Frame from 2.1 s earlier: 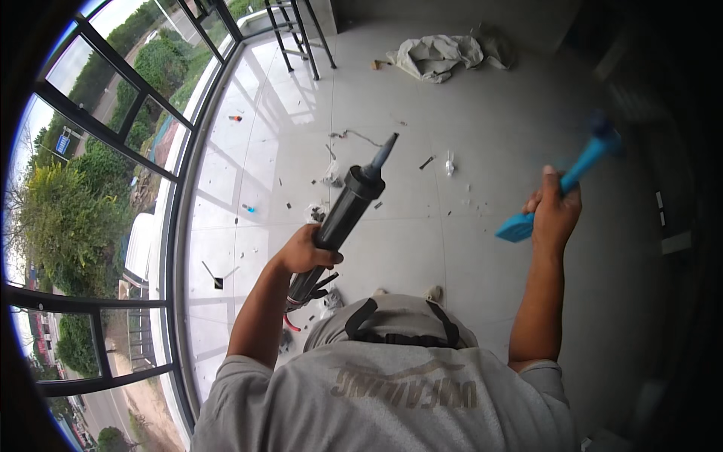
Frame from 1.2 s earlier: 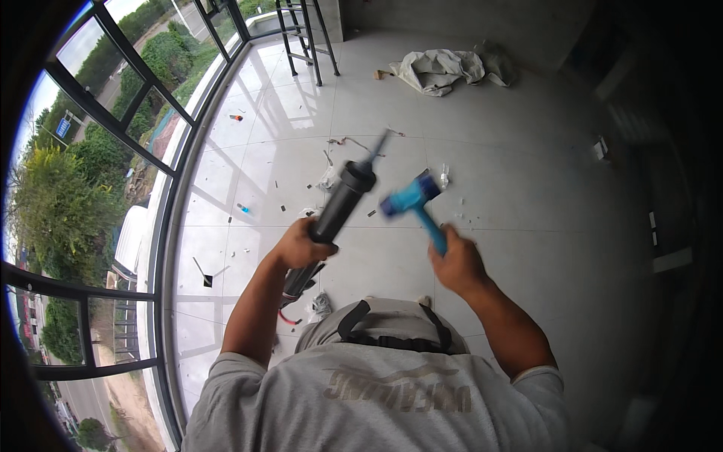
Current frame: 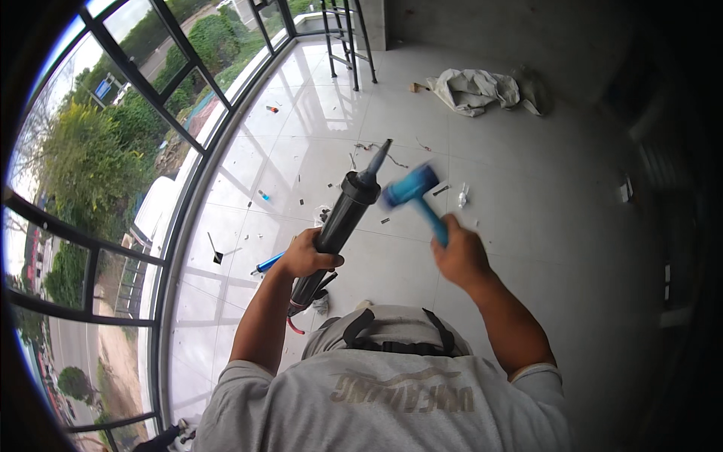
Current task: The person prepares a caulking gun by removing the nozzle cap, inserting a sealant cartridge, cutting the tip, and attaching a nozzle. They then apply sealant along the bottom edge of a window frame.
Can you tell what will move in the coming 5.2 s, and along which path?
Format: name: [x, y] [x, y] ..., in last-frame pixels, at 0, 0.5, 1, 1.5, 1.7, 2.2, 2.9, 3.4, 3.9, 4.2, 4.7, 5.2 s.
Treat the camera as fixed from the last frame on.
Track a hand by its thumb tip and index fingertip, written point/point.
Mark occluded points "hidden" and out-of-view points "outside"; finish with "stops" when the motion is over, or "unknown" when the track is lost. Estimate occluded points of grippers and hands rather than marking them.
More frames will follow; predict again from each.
black caulking gun: [337, 229] [333, 248] [347, 248] [339, 254] [341, 257] [332, 262] [326, 267] [355, 246] [326, 244] [301, 256] [306, 255] [302, 265]
blue mallet with spade end: [429, 215] [465, 239] [549, 151] [424, 222] [506, 167] [466, 192] [457, 201] [362, 345] [305, 360] [282, 368] [291, 370] [302, 369]
black screw cap with nozzle: [365, 182] [351, 196] [369, 182] [360, 194] [362, 190] [347, 208] [336, 207] [380, 183] [346, 181] [316, 194] [328, 194] [318, 200]
left hand: [339, 262]/[332, 251] [343, 271]/[332, 261] [362, 271]/[350, 261] [352, 278]/[339, 268] [357, 279]/[345, 271] [342, 290]/[331, 280] [339, 293]/[330, 281] [367, 266]/[355, 252] [337, 268]/[319, 253] [313, 271]/[296, 260] [322, 268]/[302, 249] [321, 280]/[306, 259]
right hand: [437, 238]/[445, 230] [470, 247]/[476, 236] [526, 154]/[527, 166] [444, 239]/[445, 228] [489, 185]/[495, 189] [459, 210]/[466, 203] [455, 223]/[460, 218] [375, 330]/[374, 325] [325, 351]/[312, 341] [343, 241]/[349, 202] [295, 222]/[301, 192] [299, 242]/[279, 198]

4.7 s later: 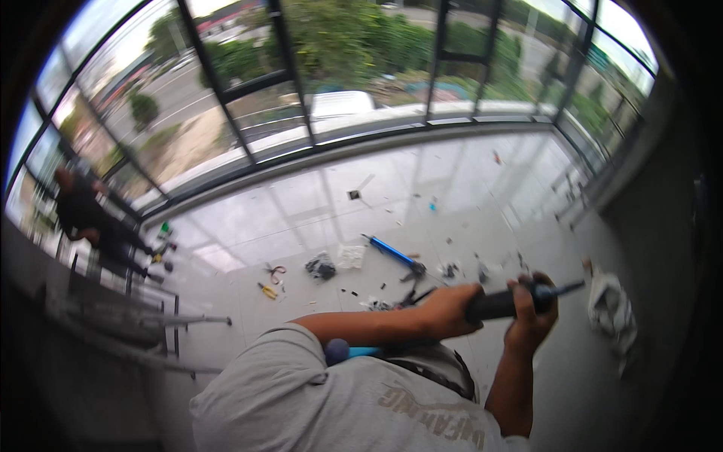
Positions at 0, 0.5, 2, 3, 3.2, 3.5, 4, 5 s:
black caulking gun: [483, 307] [482, 313] [462, 294] [451, 296] [453, 289] [452, 287] [454, 289] [440, 293]
blue mallet with spade end: [357, 351] [368, 361] [369, 355] [363, 356] [363, 356] [362, 355] [355, 361] [339, 362]
black screw cap with nozzle: [543, 294] [544, 294] [521, 267] [521, 273] [518, 265] [516, 261] [519, 261] [469, 280]
left hand: [473, 323]/[479, 297] [469, 330]/[476, 307] [454, 313]/[457, 292] [449, 309]/[454, 285] [452, 304]/[453, 280] [451, 302]/[451, 279] [463, 308]/[460, 265] [447, 316]/[454, 279]
right hand: [519, 288]/[533, 272] [518, 307]/[533, 265] [498, 274]/[503, 243] [491, 284]/[500, 243] [489, 270]/[502, 235] [487, 267]/[499, 231] [489, 267]/[500, 232] [447, 294]/[456, 259]

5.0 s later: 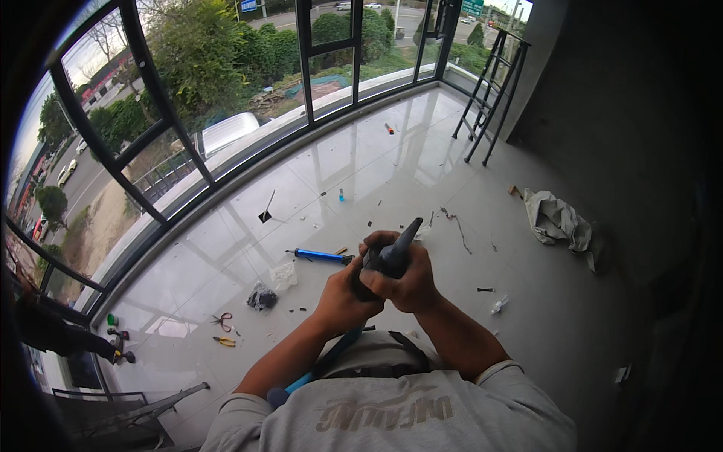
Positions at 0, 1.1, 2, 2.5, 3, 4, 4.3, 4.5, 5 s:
black caulking gun: [366, 282] [378, 279] [363, 252] [335, 258] [336, 268] [325, 274] [312, 270] [330, 267] [308, 269]
blue mallet with spade end: [303, 382] [308, 379] [317, 362] [363, 308] [416, 249] [521, 205] [439, 256] [415, 245] [422, 270]
black screw cap with nozzle: [390, 259] [422, 241] [387, 206] [353, 209] [361, 224] [348, 233] [329, 231] [355, 231] [323, 233]
left hand: [385, 300]/[377, 262] [394, 297]/[383, 266] [375, 275]/[364, 252] [347, 277]/[342, 264] [347, 291]/[339, 271] [338, 295]/[328, 277] [320, 285]/[309, 268] [336, 287]/[327, 268] [317, 281]/[306, 268]
right hand: [370, 282]/[367, 245] [400, 255]/[401, 220] [343, 358]/[326, 340] [374, 321]/[375, 302] [413, 257]/[419, 262] [492, 212]/[488, 231] [429, 264]/[435, 266] [408, 257]/[421, 259] [419, 269]/[425, 269]

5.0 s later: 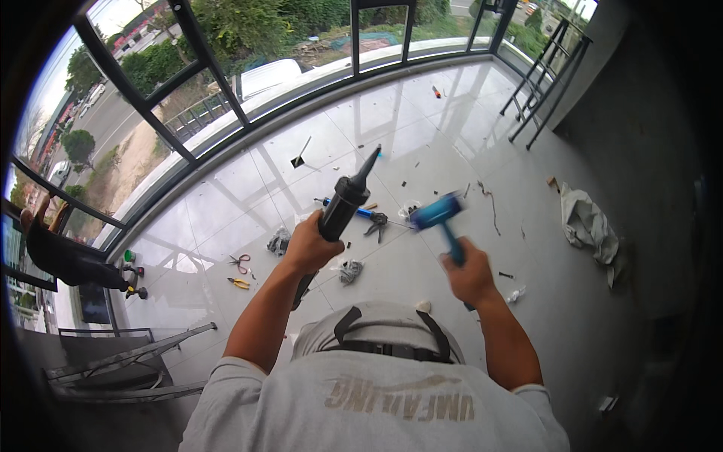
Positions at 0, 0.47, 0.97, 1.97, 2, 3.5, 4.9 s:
black caulking gun: [333, 223] [340, 233] [340, 230] [354, 216] [359, 214] [334, 239] [337, 287]
blue mallet with spade end: [452, 243] [566, 192] [436, 215] [572, 207] [533, 206] [454, 242] [393, 249]
black screw cap with nozzle: [355, 186] [365, 187] [363, 187] [383, 179] [389, 180] [366, 180] [382, 225]
left hand: [341, 237]/[331, 221] [352, 254]/[348, 231] [349, 251]/[344, 233] [360, 235]/[348, 217] [362, 235]/[351, 215] [351, 247]/[345, 232] [340, 273]/[360, 269]
right hand: [449, 242]/[456, 243] [522, 194]/[520, 203] [449, 230]/[454, 224] [501, 202]/[509, 197] [492, 206]/[501, 201] [432, 249]/[434, 236] [398, 260]/[406, 260]

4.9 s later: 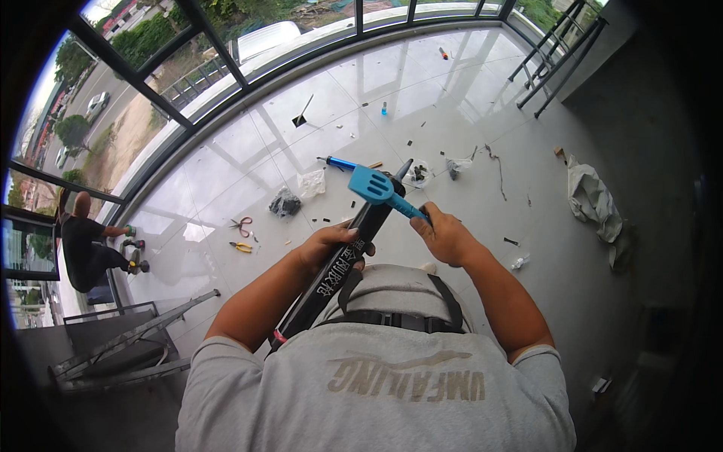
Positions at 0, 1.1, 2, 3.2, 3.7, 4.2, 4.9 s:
black caulking gun: [348, 249] [352, 232] [365, 227] [357, 205] [348, 210] [353, 216] [408, 221]
blue mallet with spade end: [407, 209] [443, 183] [428, 202] [469, 185] [448, 239] [465, 248] [463, 184]
black screw cap with nozzle: [396, 183] [391, 160] [421, 156] [396, 136] [381, 164] [379, 183] [448, 189]
left hand: [352, 233]/[371, 229] [351, 197]/[370, 212] [385, 220]/[386, 200] [348, 201]/[370, 192] [356, 224]/[356, 204] [365, 235]/[358, 216] [408, 241]/[401, 218]
right hand: [412, 220]/[420, 220] [445, 198]/[444, 204] [441, 218]/[443, 207] [467, 204]/[461, 202] [447, 250]/[452, 251] [454, 251]/[458, 260] [425, 193]/[435, 178]

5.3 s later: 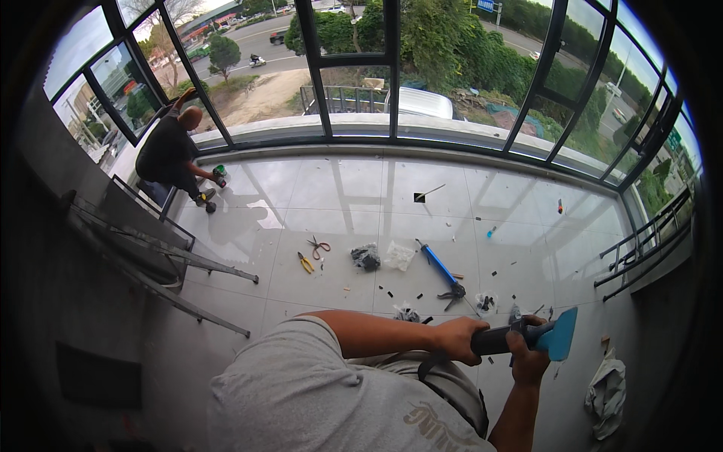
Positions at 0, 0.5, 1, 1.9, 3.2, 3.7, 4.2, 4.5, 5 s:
black caulking gun: [488, 341] [482, 348] [486, 334] [395, 311] [558, 354] [575, 349] [572, 344] [570, 346] [567, 348]
blue mallet with spade end: [546, 341] [555, 351] [588, 371] [476, 398] [506, 385] stops
black screw cap with nozzle: [531, 334] [528, 339] [527, 312] [397, 281] [595, 355] [615, 352] [602, 349] [599, 350] [594, 359]
left hand: [475, 362]/[482, 341] [466, 371]/[477, 361] [481, 356]/[488, 345] [402, 328]/[405, 311] [553, 369]/[550, 354] [571, 365]/[566, 353] [568, 360]/[562, 349] [567, 362]/[560, 350] [562, 363]/[558, 349]
right hand: [512, 334]/[528, 318] [517, 357]/[533, 315] [585, 360]/[580, 343] [470, 401]/[484, 395] [593, 368]/[596, 341] [613, 367]/[619, 339] [612, 350]/[607, 343] [608, 349]/[605, 346] [605, 356]/[597, 357]

